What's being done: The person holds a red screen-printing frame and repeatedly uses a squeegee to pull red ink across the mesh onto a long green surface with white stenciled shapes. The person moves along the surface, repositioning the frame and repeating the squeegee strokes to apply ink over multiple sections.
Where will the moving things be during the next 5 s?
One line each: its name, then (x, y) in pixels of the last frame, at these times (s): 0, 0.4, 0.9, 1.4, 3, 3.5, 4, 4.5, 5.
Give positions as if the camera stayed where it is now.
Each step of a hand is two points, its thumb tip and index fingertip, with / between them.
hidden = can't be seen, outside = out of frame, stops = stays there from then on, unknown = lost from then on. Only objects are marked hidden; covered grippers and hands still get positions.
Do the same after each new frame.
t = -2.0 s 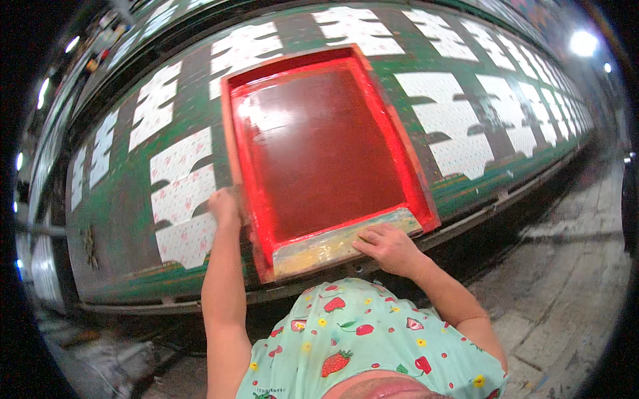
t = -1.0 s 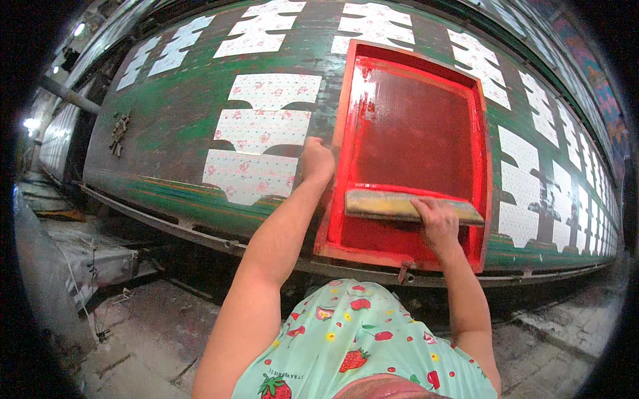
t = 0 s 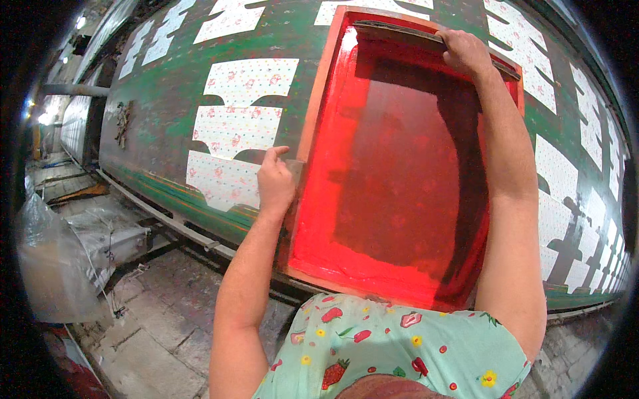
red screen-printing frame: (407, 150) (405, 160) (413, 163) (414, 159) (430, 174) (507, 188) (541, 210) (545, 216) (534, 207)
wooden squeegee: (439, 45) (436, 85) (408, 225) (380, 286) (384, 280) (457, 290) (500, 298) (504, 299) (511, 302)
left hand: (279, 160)/(285, 148) (282, 153)/(288, 142) (299, 140)/(297, 127) (288, 132)/(287, 123) (268, 137)/(275, 147) (356, 146)/(361, 155) (435, 184)/(434, 185) (453, 194)/(446, 199) (466, 193)/(458, 199)
right hand: (450, 51)/(438, 39) (446, 93)/(439, 82) (419, 234)/(408, 219) (367, 295)/(380, 280) (492, 265)/(502, 251) (535, 267)/(544, 257) (554, 275)/(561, 268) (554, 277)/(562, 268) (513, 319)/(518, 311)

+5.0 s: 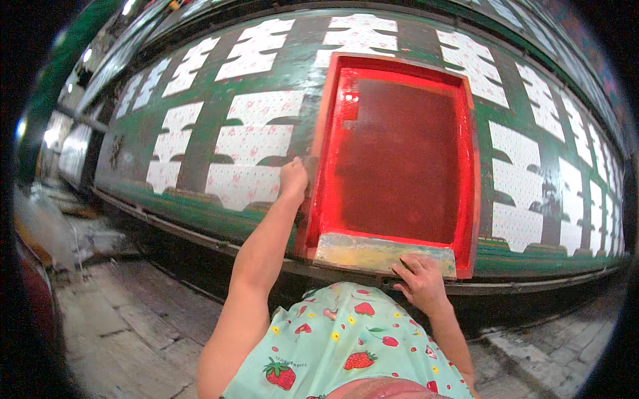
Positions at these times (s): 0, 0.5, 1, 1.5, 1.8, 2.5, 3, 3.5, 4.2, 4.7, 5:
wooden squeegee: (385, 256) (395, 243) (391, 246) (405, 136) (408, 92) (410, 102) (403, 209) (390, 256) (382, 255) (386, 259) (388, 258)
left hand: (297, 156)/(303, 168) (307, 166)/(312, 178) (311, 168)/(310, 186) (302, 176)/(300, 194) (296, 181)/(293, 198) (293, 180)/(292, 196) (301, 169)/(301, 187) (301, 162)/(300, 174) (289, 161)/(288, 178) (291, 167)/(290, 186) (292, 166)/(294, 182)
right hand: (405, 281)/(400, 266) (406, 254)/(392, 237) (403, 257)/(389, 236) (410, 143)/(399, 130) (410, 92)/(400, 85) (416, 103)/(404, 97) (407, 215)/(398, 204) (374, 272)/(383, 251) (457, 238)/(472, 219) (465, 235)/(473, 215) (472, 233)/(478, 214)

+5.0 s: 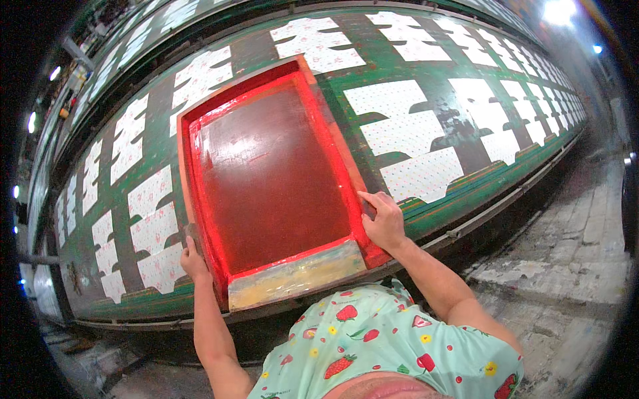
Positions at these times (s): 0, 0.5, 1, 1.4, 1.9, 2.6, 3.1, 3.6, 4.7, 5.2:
red screen-printing frame: (270, 180) (344, 145) (401, 136) (395, 141) (405, 136) (403, 139) (398, 136) (395, 133) (406, 145) (412, 142)
wooden squeegee: (297, 276) (378, 240) (436, 223) (424, 226) (441, 208) (425, 175) (380, 84) (373, 65) (443, 215) (432, 221)
left hand: (188, 235)/(199, 247) (266, 206)/(256, 210) (340, 191)/(331, 197) (344, 190)/(330, 195) (355, 181)/(335, 186) (346, 188)/(330, 185) (344, 194)/(331, 190) (346, 195)/(331, 194) (347, 180)/(325, 182) (330, 187)/(317, 194)
right hand: (368, 213)/(362, 193) (439, 180)/(437, 158) (475, 172)/(473, 154) (470, 193)/(468, 176) (450, 209)/(437, 202) (434, 178)/(419, 168) (382, 83)/(372, 80) (380, 65)/(365, 63) (443, 225)/(438, 211) (475, 184)/(476, 171)

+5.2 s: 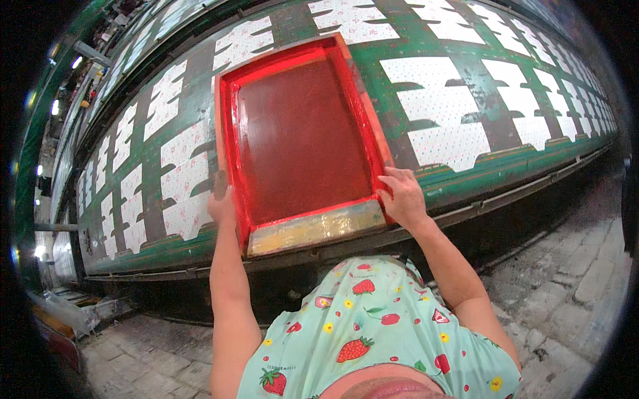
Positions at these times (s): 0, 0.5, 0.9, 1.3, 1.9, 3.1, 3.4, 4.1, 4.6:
red screen-printing frame: (300, 143) (297, 138) (302, 136) (353, 109) (430, 104) (435, 106) (432, 105) (438, 109) (429, 102)
wooden squeegee: (316, 229) (317, 234) (318, 235) (383, 210) (462, 195) (469, 177) (470, 173) (461, 165) (420, 71)
left hand: (230, 186)/(223, 191) (231, 192)/(226, 196) (226, 192)/(225, 195) (271, 169)/(265, 171) (365, 152)/(355, 155) (385, 143)/(368, 151) (378, 137)/(363, 140) (369, 144)/(359, 143) (375, 149)/(359, 149)
right hand: (377, 193)/(380, 177) (389, 176)/(389, 147) (392, 170)/(387, 148) (449, 150)/(444, 127) (501, 147)/(500, 129) (482, 185)/(470, 176) (480, 178)/(465, 171) (467, 170)/(453, 158) (424, 72)/(414, 68)

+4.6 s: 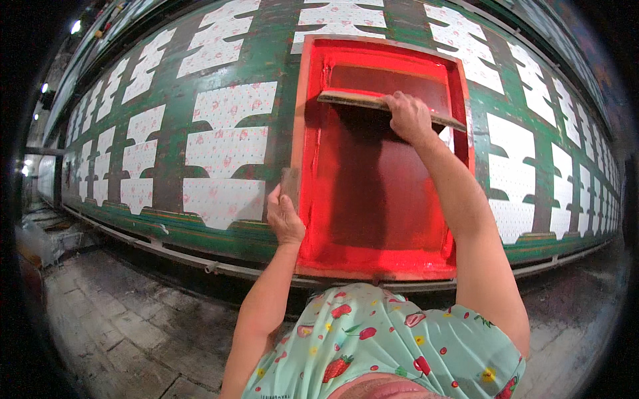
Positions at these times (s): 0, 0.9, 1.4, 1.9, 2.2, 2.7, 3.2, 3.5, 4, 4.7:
red screen-printing frame: (381, 152) (381, 152) (382, 163) (385, 163) (383, 154) (389, 156) (391, 161) (413, 156) (488, 166) (509, 177)
wooden squeegee: (393, 107) (395, 87) (389, 213) (379, 263) (382, 267) (371, 259) (376, 264) (395, 263) (473, 259) (493, 261)
left hand: (284, 195)/(280, 183) (283, 196)/(276, 188) (284, 182)/(283, 177) (301, 177)/(282, 171) (293, 177)/(277, 179) (286, 179)/(273, 183) (288, 184)/(278, 188) (295, 179)/(288, 180) (411, 187)/(399, 187) (455, 201)/(440, 202)
right hand: (397, 109)/(387, 100) (399, 88)/(389, 82) (396, 216)/(384, 205) (368, 281)/(374, 259) (399, 282)/(403, 268) (449, 233)/(464, 214) (459, 225)/(468, 205) (476, 222)/(484, 204) (526, 222)/(531, 207) (534, 227)/(540, 214)

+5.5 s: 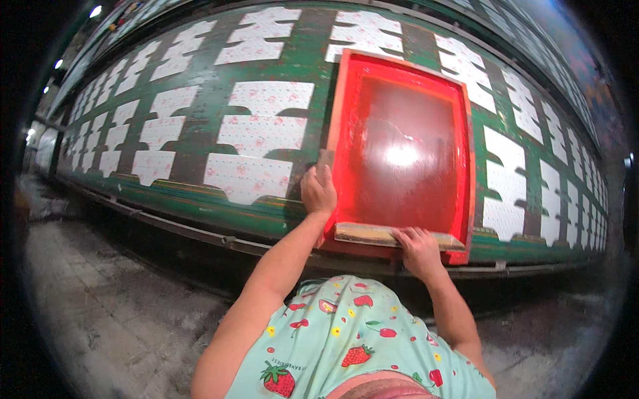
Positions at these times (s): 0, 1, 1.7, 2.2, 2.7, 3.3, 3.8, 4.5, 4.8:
red screen-printing frame: (403, 152) (401, 155) (399, 144) (399, 155) (401, 162) (399, 157) (408, 161) (407, 161) (425, 156)
wooden squeegee: (399, 237) (407, 162) (413, 80) (412, 118) (407, 220) (400, 247) (386, 244) (392, 250) (411, 247)
left hand: (326, 166)/(316, 166) (320, 174)/(312, 165) (321, 179)/(308, 172) (318, 174)/(307, 168) (320, 164)/(315, 159) (326, 164)/(307, 160) (310, 163)/(294, 165) (309, 170)/(300, 173) (324, 163)/(316, 165)
right hand: (406, 246)/(397, 234) (410, 166)/(398, 152) (416, 79)/(409, 74) (416, 118)/(410, 115) (409, 224)/(404, 217) (388, 269)/(393, 250) (460, 239)/(466, 227) (463, 220)/(468, 205) (481, 214)/(484, 201)

